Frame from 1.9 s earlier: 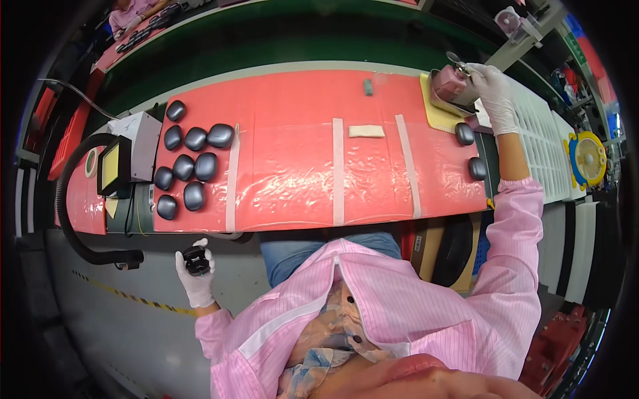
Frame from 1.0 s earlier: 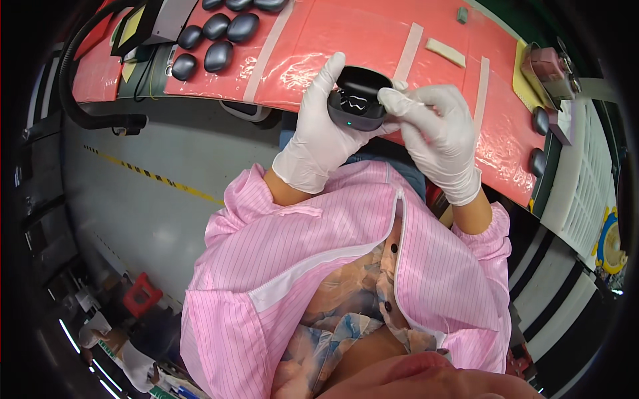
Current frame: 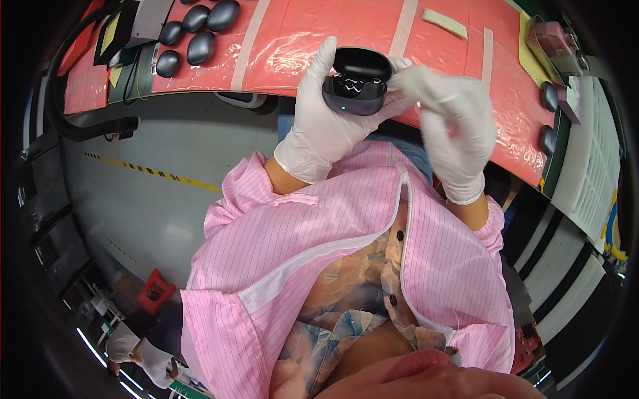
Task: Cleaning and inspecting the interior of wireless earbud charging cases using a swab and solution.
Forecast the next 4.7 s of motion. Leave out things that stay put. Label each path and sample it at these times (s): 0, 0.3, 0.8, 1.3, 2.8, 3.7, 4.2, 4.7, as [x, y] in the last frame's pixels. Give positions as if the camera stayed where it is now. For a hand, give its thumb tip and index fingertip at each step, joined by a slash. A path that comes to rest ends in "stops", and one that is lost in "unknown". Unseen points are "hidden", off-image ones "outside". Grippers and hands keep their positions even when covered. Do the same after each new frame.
dark gray earbud charging case: [356, 81] [365, 95] [360, 89] [360, 89] [356, 91] [355, 81] stops
white wiping cloth: [407, 80] [406, 91] [392, 83] [379, 130] [372, 105] [368, 94] [376, 102] [372, 99]
left hand: [319, 41]/[395, 59] [332, 68]/[387, 61] [331, 77]/[377, 52] [323, 76]/[382, 54] [317, 47]/[378, 65] [328, 57]/[373, 65] stops
right hand: [425, 99]/[423, 69] [417, 106]/[401, 88] [399, 105]/[387, 90] [395, 138]/[380, 120] [397, 114]/[379, 100] [372, 112]/[364, 81] [376, 114]/[367, 93] [371, 113]/[366, 90]

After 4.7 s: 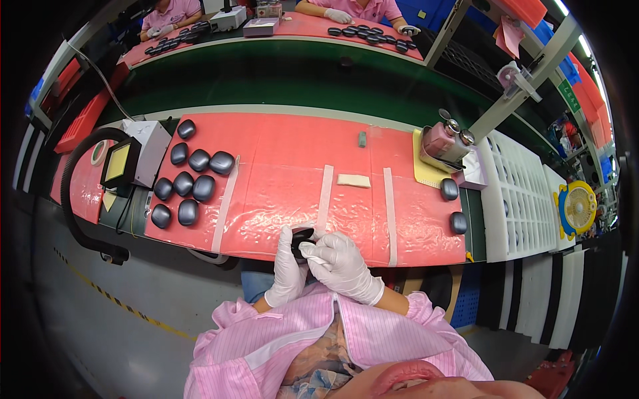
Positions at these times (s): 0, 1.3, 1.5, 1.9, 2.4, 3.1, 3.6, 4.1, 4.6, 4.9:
dark gray earbud charging case: [301, 243] [295, 252] [224, 284] [137, 257] [230, 266] [274, 271] [279, 263] [291, 257] [287, 257] [287, 263]
white wiping cloth: [310, 252] [316, 259] [349, 224] [351, 221] [244, 264] [289, 279] [298, 266] [305, 271] [303, 265] [357, 240]
left hand: [280, 228]/[307, 226] [274, 238]/[301, 233] [202, 269]/[231, 264] [125, 256]/[130, 250] [204, 262]/[223, 242] [251, 262]/[270, 238] [246, 242]/[289, 236] [257, 245]/[296, 229] [258, 241]/[294, 227] [251, 245]/[301, 230]
right hand: [312, 262]/[305, 247] [322, 264]/[312, 260] [344, 234]/[337, 225] [348, 228]/[343, 218] [259, 275]/[241, 265] [298, 287]/[279, 279] [319, 269]/[300, 263] [308, 273]/[294, 265] [319, 270]/[301, 260] [349, 251]/[339, 244]

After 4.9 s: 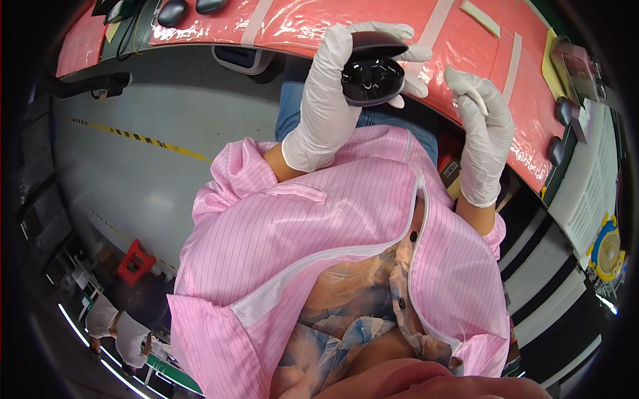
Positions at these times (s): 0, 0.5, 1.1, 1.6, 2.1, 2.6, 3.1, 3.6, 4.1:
dark gray earbud charging case: [373, 71] [369, 76] [398, 68] [399, 70] [387, 62] [403, 80] [415, 78] [429, 92] [546, 132]
white wiping cloth: [466, 90] [453, 90] [460, 43] [483, 62] [443, 59] [460, 35] stops
left hand: [320, 18]/[404, 34] [328, 42]/[410, 42] [369, 30]/[416, 60] [387, 43]/[419, 58] [370, 34]/[410, 42] [387, 46]/[430, 58] [429, 90]/[428, 46] [432, 118]/[439, 43] [417, 85]/[422, 59]
right hand: [459, 98]/[452, 81] [448, 95]/[442, 81] [456, 66]/[446, 49] [480, 75]/[477, 65] [449, 77]/[449, 53] [413, 105]/[430, 29] [459, 101]/[478, 51] [431, 108]/[442, 77] [540, 128]/[559, 124]

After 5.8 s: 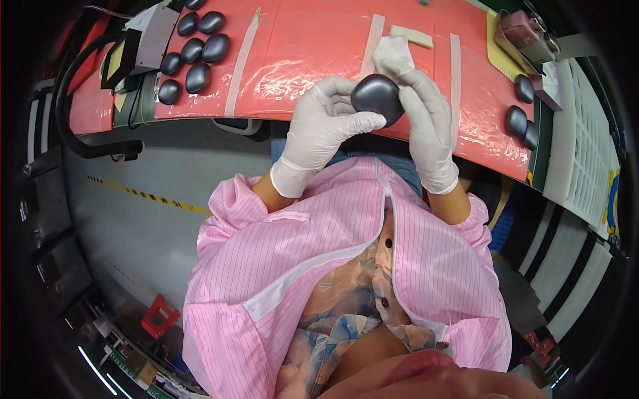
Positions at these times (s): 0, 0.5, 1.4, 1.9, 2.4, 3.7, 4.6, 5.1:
dark gray earbud charging case: [377, 100] [317, 144] [208, 133] [266, 131] [305, 123] [308, 116] [307, 117] [227, 151]
white wiping cloth: [393, 56] [393, 56] [331, 80] [315, 96] [395, 83] stops
beige cleaning strip: [411, 36] [411, 36] [411, 36] [411, 36] [404, 35] [333, 130] [327, 133] [414, 47]
left hand: [376, 122]/[365, 92] [318, 126]/[353, 118] [173, 129]/[208, 109] [227, 100]/[288, 99] [277, 92]/[322, 105] [291, 83]/[325, 101] [291, 84]/[321, 102] [209, 143]/[232, 129]
right hand: [404, 86]/[387, 66] [358, 104]/[354, 73] [337, 94]/[322, 85] [324, 116]/[300, 99] [417, 44]/[414, 28] [348, 128]/[330, 121] [353, 124]/[329, 118] [409, 97]/[397, 77]

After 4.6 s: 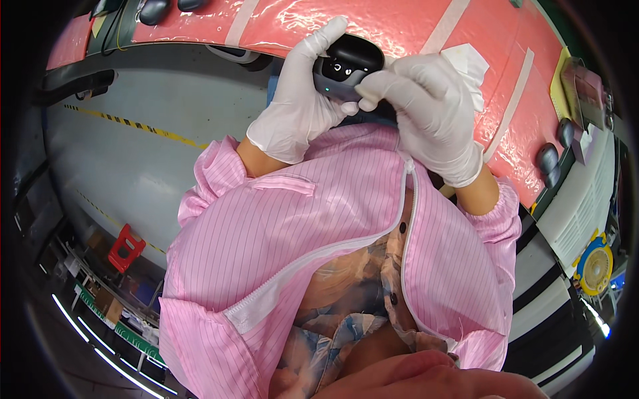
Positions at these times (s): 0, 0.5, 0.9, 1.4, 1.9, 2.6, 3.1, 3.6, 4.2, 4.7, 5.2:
dark gray earbud charging case: [347, 68] [216, 81] [136, 73] [252, 74] [324, 75] [350, 81] [367, 63] [373, 63] [369, 59] [378, 67] [382, 72]
white wiping cloth: [466, 70] [456, 65] [454, 77] [292, 77] [343, 115] [469, 83] [488, 64] hidden [399, 76] [419, 89] [415, 96]
beige cleaning strip: [363, 94] [496, 45] stops
left hand: [335, 17]/[367, 53] [196, 69]/[228, 54] [124, 83]/[134, 60] [213, 34]/[276, 32] [288, 22]/[335, 33] [330, 17]/[406, 70] [340, 13]/[403, 46] [351, 13]/[405, 46] [344, 12]/[395, 43] [359, 17]/[394, 47] [367, 21]/[398, 52]
right hand: [402, 95]/[378, 80] [468, 88]/[467, 61] [464, 86]/[456, 68] [306, 85]/[269, 77] [352, 111]/[341, 115] [464, 91]/[467, 79] [486, 89]/[496, 66] unknown

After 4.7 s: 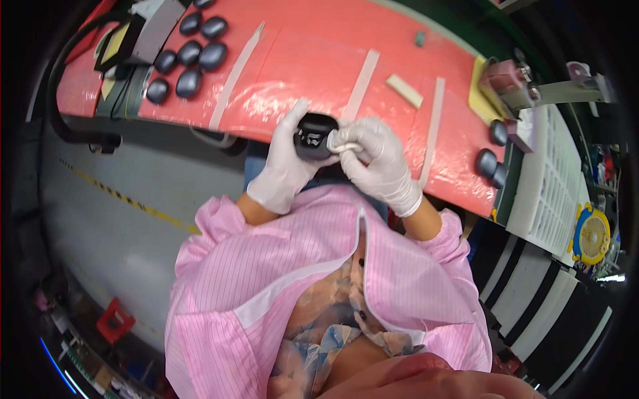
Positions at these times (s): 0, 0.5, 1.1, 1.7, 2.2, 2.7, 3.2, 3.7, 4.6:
dark gray earbud charging case: [316, 137] [318, 140] [318, 140] [315, 137] [300, 143] [298, 143] [298, 147] [296, 145] [289, 136]
white wiping cloth: [340, 144] [341, 150] [333, 156] [358, 127] [328, 156] [317, 148] [369, 138] [350, 134] [330, 156]
left hand: [297, 102]/[325, 119] [301, 104]/[329, 122] [302, 103]/[330, 124] [296, 98]/[338, 122] [287, 143]/[317, 117] [274, 136]/[310, 113] [262, 131]/[311, 110] [255, 138]/[296, 108] [269, 120]/[287, 99]
right hand: [347, 147]/[340, 144] [350, 152]/[341, 148] [344, 157]/[333, 154] [358, 149]/[344, 137] [336, 156]/[324, 149] [321, 162]/[308, 144] [366, 146]/[358, 132] [351, 144]/[339, 129] [311, 168]/[301, 156]

